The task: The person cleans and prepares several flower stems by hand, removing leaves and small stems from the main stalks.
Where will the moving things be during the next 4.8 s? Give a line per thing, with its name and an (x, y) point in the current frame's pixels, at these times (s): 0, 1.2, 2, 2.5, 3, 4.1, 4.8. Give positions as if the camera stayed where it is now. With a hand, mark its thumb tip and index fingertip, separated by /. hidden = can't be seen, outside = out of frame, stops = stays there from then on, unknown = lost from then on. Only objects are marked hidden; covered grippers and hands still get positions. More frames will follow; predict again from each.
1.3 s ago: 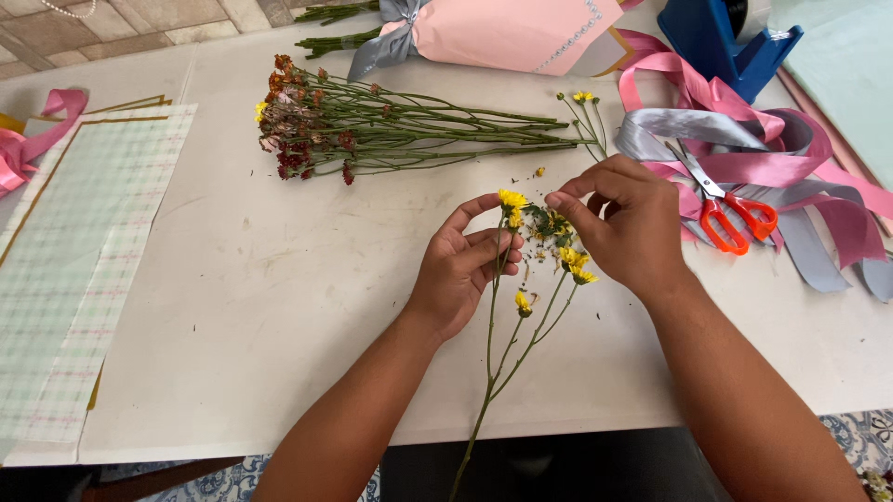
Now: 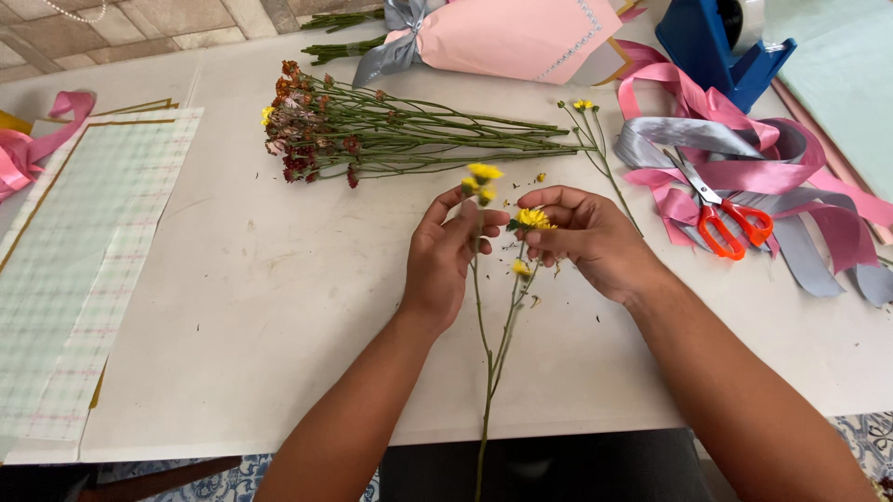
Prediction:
long branched stem with yellow flowers: (495, 335) (501, 333) (497, 327) (495, 329) (483, 352) (493, 340) (478, 325)
left hand: (469, 209)/(474, 191) (526, 244)/(526, 232) (523, 241)/(521, 231) (512, 233)/(517, 230) (524, 275)/(532, 276) (525, 256)/(535, 259) (488, 213)/(493, 208)
right hand: (529, 244)/(521, 208) (532, 233)/(531, 190) (547, 207)/(552, 203) (566, 200)/(567, 200) (538, 244)/(533, 233) (564, 229)/(556, 212) (527, 223)/(507, 241)

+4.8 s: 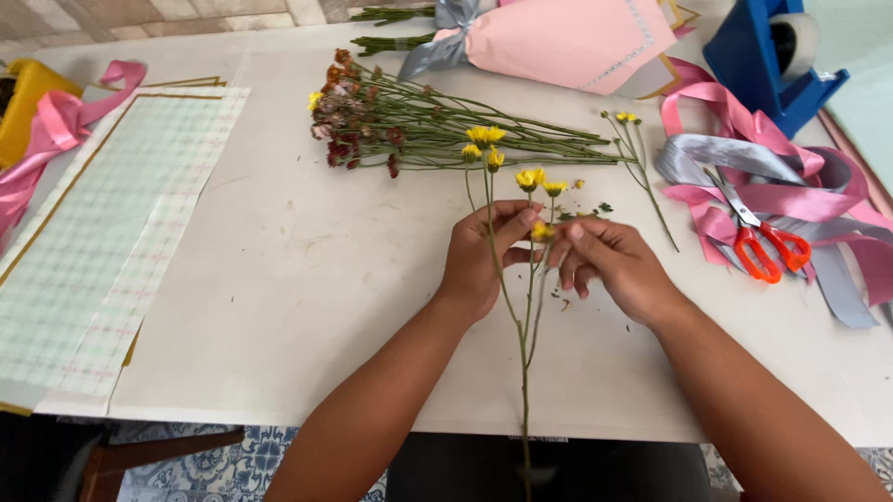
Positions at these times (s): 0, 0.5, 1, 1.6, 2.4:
long branched stem with yellow flowers: (525, 318) (455, 265) (422, 111) (405, 106) (409, 114)
small sprig with yellow buds: (640, 170) (640, 170) (640, 170) (640, 170) (644, 151)
left hand: (534, 213)/(537, 209) (428, 163)/(436, 161) (413, 167)/(408, 151) (483, 200)/(490, 178) (487, 207)/(494, 186)
right hand: (571, 227)/(548, 242) (504, 347)/(480, 344) (543, 196)/(534, 191) (499, 130)/(491, 120) (668, 182)/(686, 183)

